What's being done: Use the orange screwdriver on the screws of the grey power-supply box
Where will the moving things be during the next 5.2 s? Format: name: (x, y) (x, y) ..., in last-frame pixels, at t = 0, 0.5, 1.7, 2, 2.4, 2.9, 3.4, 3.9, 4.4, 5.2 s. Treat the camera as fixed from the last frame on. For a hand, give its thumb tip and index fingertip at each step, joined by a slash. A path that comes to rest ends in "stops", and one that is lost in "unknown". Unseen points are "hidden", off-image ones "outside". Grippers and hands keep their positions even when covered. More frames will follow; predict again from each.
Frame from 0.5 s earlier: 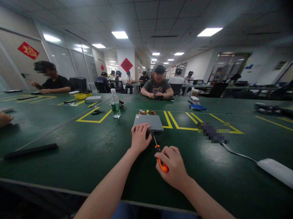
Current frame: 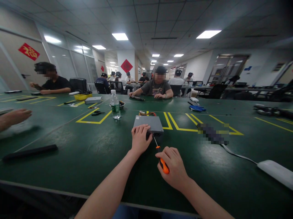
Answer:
orange and black screwdriver: (161, 156) (160, 156) (171, 154) stops
right hand: (161, 161)/(157, 157) (160, 159)/(157, 156) (168, 155)/(167, 152) (168, 155)/(167, 152) (168, 154)/(169, 150) (168, 154)/(169, 152) (168, 154)/(169, 151) (168, 155)/(168, 153) (169, 156)/(168, 153) (169, 154)/(170, 151)

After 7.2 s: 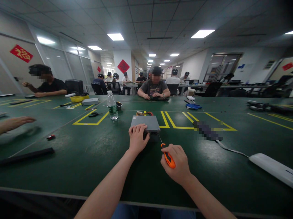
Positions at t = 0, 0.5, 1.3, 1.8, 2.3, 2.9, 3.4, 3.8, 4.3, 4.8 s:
orange and black screwdriver: (166, 154) (166, 155) (163, 153) (162, 153) (162, 153) (161, 153) (161, 152) (159, 154) (159, 154) (155, 157)
right hand: (164, 155)/(163, 153) (164, 156)/(163, 155) (160, 155)/(160, 152) (159, 155)/(159, 151) (159, 155)/(159, 151) (159, 154)/(158, 151) (160, 156)/(158, 151) (158, 158)/(158, 155) (156, 159)/(156, 154) (152, 160)/(153, 156)

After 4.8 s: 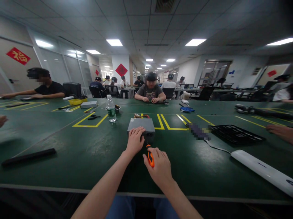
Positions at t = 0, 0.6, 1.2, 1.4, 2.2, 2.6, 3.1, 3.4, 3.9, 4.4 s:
orange and black screwdriver: (150, 153) (152, 154) (152, 154) (150, 156) (151, 153) (150, 156) (149, 157) (147, 157) (154, 158) (156, 156)
right hand: (147, 156)/(148, 152) (149, 155)/(150, 151) (149, 155)/(151, 151) (149, 158)/(147, 155) (148, 155)/(150, 148) (147, 156)/(147, 153) (149, 160)/(145, 155) (148, 160)/(143, 156) (152, 160)/(149, 156) (154, 158)/(152, 155)

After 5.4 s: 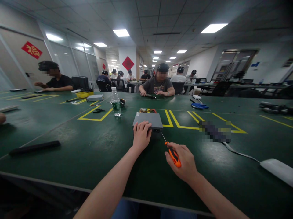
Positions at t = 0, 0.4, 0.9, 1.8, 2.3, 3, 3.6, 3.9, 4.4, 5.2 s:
orange and black screwdriver: (171, 151) (167, 153) (168, 153) (169, 153) (168, 154) (172, 151) (173, 150) (169, 153) (164, 153) (161, 151)
right hand: (167, 154)/(168, 147) (165, 156)/(163, 153) (164, 157)/(165, 152) (167, 155)/(166, 152) (166, 156)/(165, 153) (168, 153)/(167, 149) (169, 152)/(169, 147) (166, 155)/(165, 152) (163, 156)/(162, 152) (158, 154)/(157, 152)

